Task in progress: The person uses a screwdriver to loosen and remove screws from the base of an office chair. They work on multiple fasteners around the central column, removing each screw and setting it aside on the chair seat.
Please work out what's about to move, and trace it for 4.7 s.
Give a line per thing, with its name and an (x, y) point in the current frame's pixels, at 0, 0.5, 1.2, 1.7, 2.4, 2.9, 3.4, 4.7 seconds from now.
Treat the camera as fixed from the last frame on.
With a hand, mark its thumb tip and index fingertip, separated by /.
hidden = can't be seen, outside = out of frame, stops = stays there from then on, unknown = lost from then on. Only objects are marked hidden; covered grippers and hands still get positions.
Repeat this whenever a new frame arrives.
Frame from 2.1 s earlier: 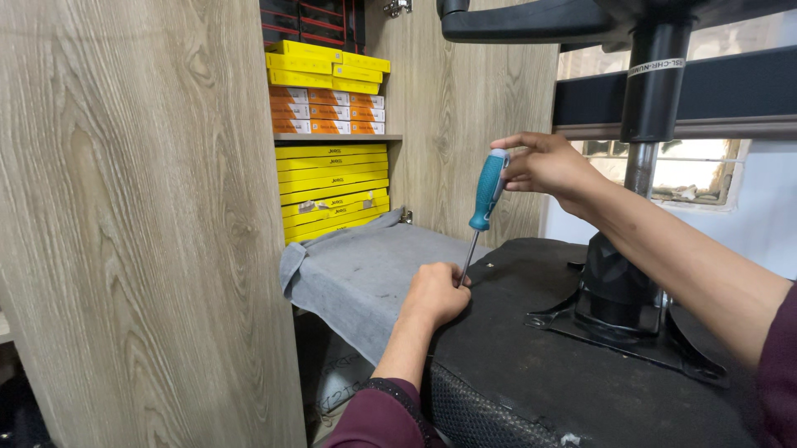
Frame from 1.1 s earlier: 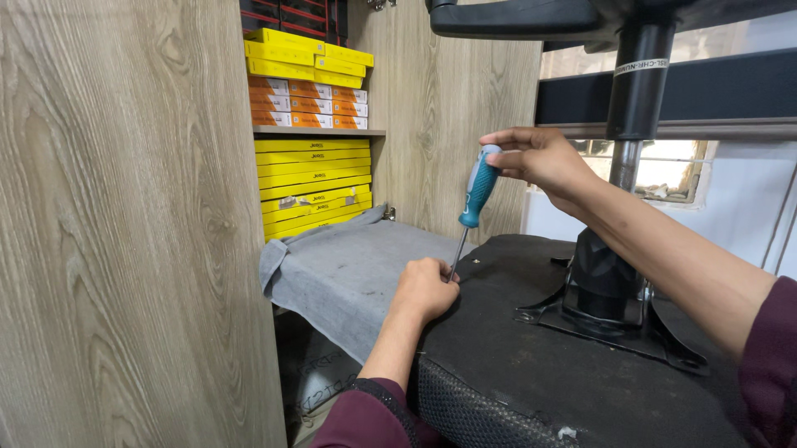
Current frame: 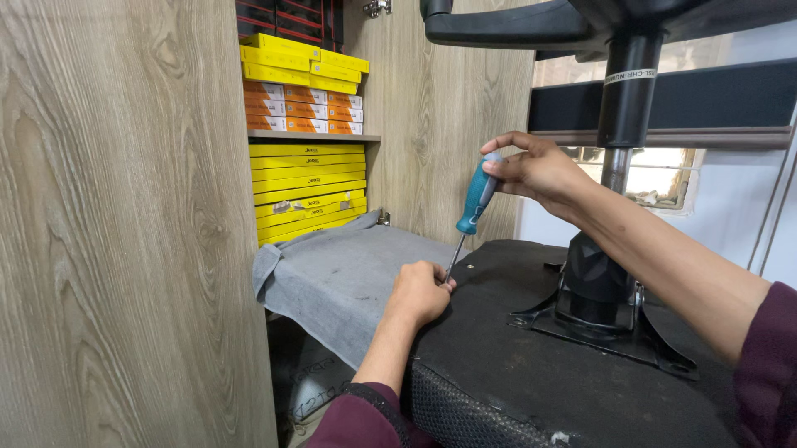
right hand: (489, 166)/(485, 157) (486, 167)/(484, 157) (489, 168)/(483, 155) (481, 178)/(479, 156) (476, 175)/(470, 149) (484, 165)/(471, 150) (470, 167)/(464, 152) (482, 160)/(476, 147)

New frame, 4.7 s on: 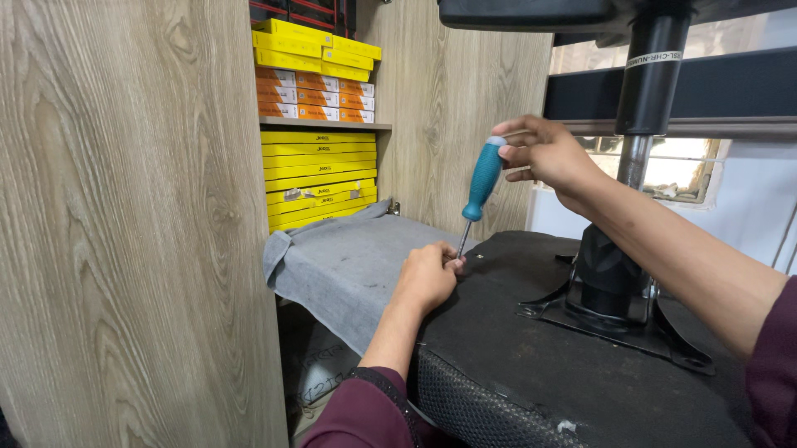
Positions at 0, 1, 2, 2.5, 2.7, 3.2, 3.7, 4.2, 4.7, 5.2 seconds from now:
left hand: (461, 259)/(454, 257) (460, 257)/(458, 262) (457, 278)/(453, 263) stops

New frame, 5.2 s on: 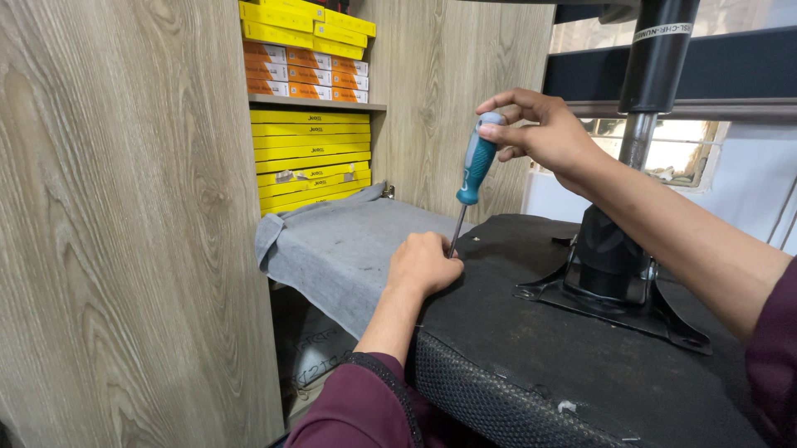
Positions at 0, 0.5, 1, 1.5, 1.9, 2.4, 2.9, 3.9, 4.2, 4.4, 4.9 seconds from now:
teal and gray screwdriver: (471, 187) (473, 184) (471, 182) (474, 177) (480, 171) (497, 141) (532, 138) outside outside outside outside
small metal screw: hidden hidden hidden hidden hidden hidden (473, 227) outside outside outside outside
left hand: (456, 260)/(448, 253) (456, 260)/(448, 255) (449, 260)/(453, 258) (444, 259)/(450, 250) (450, 258)/(448, 253) (444, 252)/(448, 237) (470, 213)/(469, 197) outside outside outside outside
right hand: (483, 134)/(481, 116) (492, 133)/(482, 110) (480, 148)/(478, 112) (488, 140)/(488, 104) (493, 134)/(496, 96) (525, 100)/(536, 68) (550, 76)/(564, 50) outside outside outside outside

